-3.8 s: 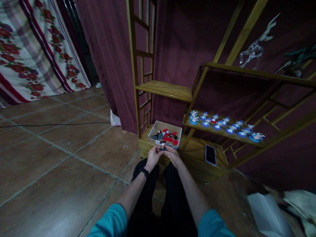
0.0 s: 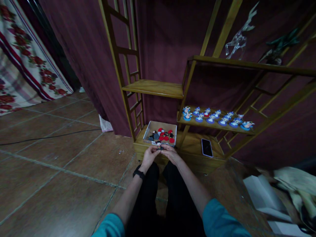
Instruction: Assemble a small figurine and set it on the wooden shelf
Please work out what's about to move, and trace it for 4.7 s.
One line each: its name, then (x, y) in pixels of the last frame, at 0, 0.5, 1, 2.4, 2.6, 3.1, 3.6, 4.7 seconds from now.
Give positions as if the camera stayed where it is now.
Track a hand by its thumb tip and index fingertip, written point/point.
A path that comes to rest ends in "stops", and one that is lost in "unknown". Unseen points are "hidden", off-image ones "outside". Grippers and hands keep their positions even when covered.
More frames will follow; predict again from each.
left hand: (160, 152)/(158, 149) (159, 151)/(159, 148) (160, 150)/(160, 148) (161, 150)/(159, 146) (161, 151)/(159, 146) (161, 151)/(159, 145) (163, 150)/(159, 146) (168, 150)/(163, 147)
right hand: (162, 152)/(161, 146) (163, 150)/(162, 145) (164, 149)/(163, 146) (164, 146)/(162, 145) (163, 148)/(162, 144) (164, 149)/(162, 143) (165, 148)/(163, 145) (170, 149)/(167, 145)

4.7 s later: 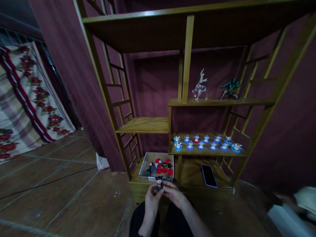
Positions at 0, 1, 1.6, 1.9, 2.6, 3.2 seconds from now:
small black-haired figurine with dark round base: (159, 184) (156, 168) (150, 163) (151, 162) (152, 158) (154, 156)
left hand: (164, 190)/(159, 185) (160, 175)/(153, 172) (148, 169)/(150, 165) (148, 166)/(152, 163) (154, 166)/(151, 161) (158, 165)/(153, 160)
right hand: (165, 188)/(163, 182) (163, 173)/(163, 168) (155, 167)/(154, 161) (156, 166)/(155, 161) (157, 165)/(156, 157) (161, 162)/(159, 156)

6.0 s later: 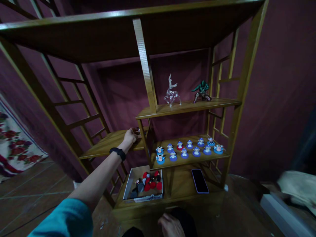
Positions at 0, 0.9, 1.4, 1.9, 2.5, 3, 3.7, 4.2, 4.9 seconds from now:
right hand: (165, 227)/(158, 226) (166, 230)/(158, 231) (161, 221)/(154, 221) (151, 198)/(147, 199) (139, 184)/(136, 184) (143, 194)/(142, 188) (133, 185)/(131, 184) (136, 183)/(137, 181) (137, 181)/(139, 178)

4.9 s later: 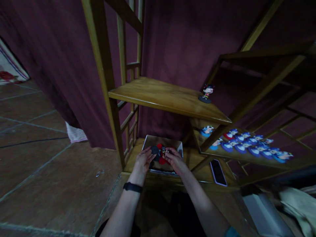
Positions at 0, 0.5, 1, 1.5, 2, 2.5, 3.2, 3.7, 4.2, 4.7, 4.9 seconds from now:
small black-haired figurine: (164, 151) (169, 151) (169, 153) (168, 153) (167, 154) (166, 156) (162, 152) (171, 175) (175, 191) (175, 193) (174, 195)
dark round figurine base: (155, 150) (164, 151) (163, 152) (164, 150) (162, 151) (162, 153) (166, 156) (175, 181) (179, 202) (178, 205) (177, 206)
left hand: (152, 151)/(152, 148) (161, 152)/(160, 148) (163, 153)/(161, 149) (163, 153)/(162, 149) (163, 153)/(161, 150) (163, 155)/(162, 152) (160, 156)/(159, 154) (169, 180)/(168, 178) (175, 200)/(175, 198) stops
right hand: (167, 154)/(167, 150) (168, 153)/(168, 149) (168, 154)/(166, 150) (169, 154)/(165, 150) (167, 156)/(164, 152) (167, 158)/(163, 153) (170, 162)/(170, 152) (182, 183)/(179, 178) (182, 201)/(179, 197) (181, 204)/(180, 200) (179, 206)/(180, 202)

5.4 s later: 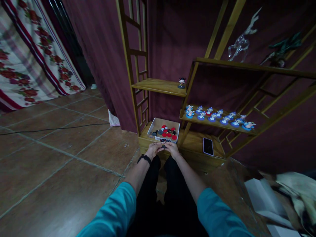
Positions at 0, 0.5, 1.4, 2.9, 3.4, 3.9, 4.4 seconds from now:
left hand: (163, 146)/(162, 145) (163, 146)/(162, 145) (162, 145)/(161, 144) (162, 144)/(161, 143) (162, 142)/(163, 142) (160, 138)/(162, 143) (165, 141)/(165, 142)

